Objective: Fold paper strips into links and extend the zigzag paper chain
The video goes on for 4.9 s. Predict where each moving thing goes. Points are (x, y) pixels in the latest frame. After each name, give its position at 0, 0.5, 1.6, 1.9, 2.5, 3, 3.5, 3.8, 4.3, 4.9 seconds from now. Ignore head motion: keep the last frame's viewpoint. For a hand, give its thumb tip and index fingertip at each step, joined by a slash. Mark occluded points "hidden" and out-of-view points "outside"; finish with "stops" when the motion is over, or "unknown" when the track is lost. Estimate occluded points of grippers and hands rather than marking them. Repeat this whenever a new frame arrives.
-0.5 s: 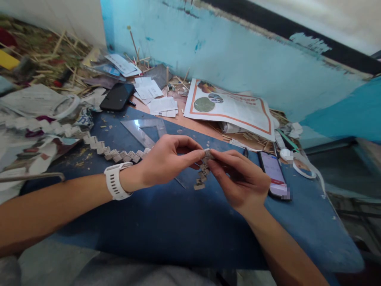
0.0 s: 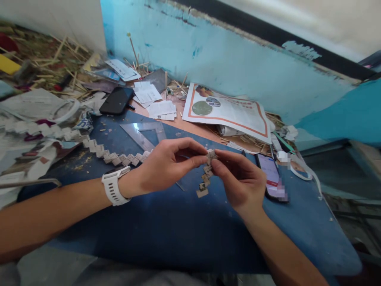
short zigzag paper chain: (207, 174) (211, 178) (203, 179) (199, 175) (198, 177) (203, 184) (200, 185) (198, 178) (217, 167) (216, 164)
right hand: (208, 160)/(212, 153) (209, 161)/(211, 153) (209, 168)/(212, 160) (205, 168)/(207, 159) (205, 170)/(207, 164) (210, 171)/(216, 163) (206, 173)/(210, 161) (198, 171)/(207, 156) (197, 163)/(199, 163) (200, 166)/(200, 161)

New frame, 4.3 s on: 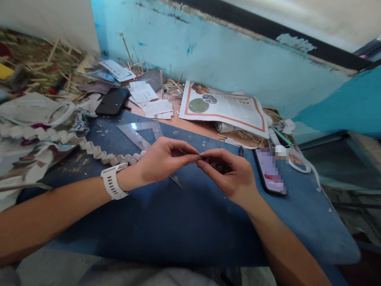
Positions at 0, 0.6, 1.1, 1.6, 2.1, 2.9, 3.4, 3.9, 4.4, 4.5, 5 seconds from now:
short zigzag paper chain: (214, 164) (213, 160) (214, 144) (219, 151) (223, 158) (219, 152) (217, 151) (214, 150) (201, 148) (200, 147) (198, 150)
left hand: (199, 158)/(201, 159) (198, 158)/(199, 159) (202, 150)/(196, 147) (203, 161)/(202, 156) (203, 165)/(198, 161) (203, 163)/(192, 157) (202, 164)/(186, 156) (201, 163)/(196, 155) (198, 149)/(193, 146) (197, 147)/(195, 142) (194, 155)/(199, 149)
right hand: (194, 161)/(196, 160) (197, 163)/(197, 158) (205, 153)/(207, 136) (200, 161)/(200, 154) (201, 166)/(202, 160) (199, 164)/(201, 156) (199, 163)/(197, 158) (192, 166)/(203, 149) (209, 146)/(208, 144) (207, 147)/(207, 145) (206, 148)/(207, 146)

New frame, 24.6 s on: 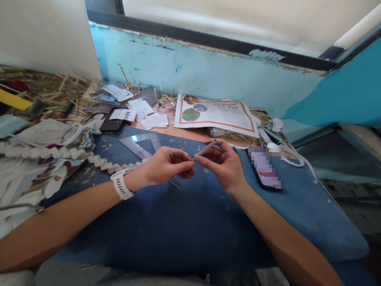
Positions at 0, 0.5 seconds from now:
right hand: (194, 156)/(203, 145) (204, 151)/(209, 138)

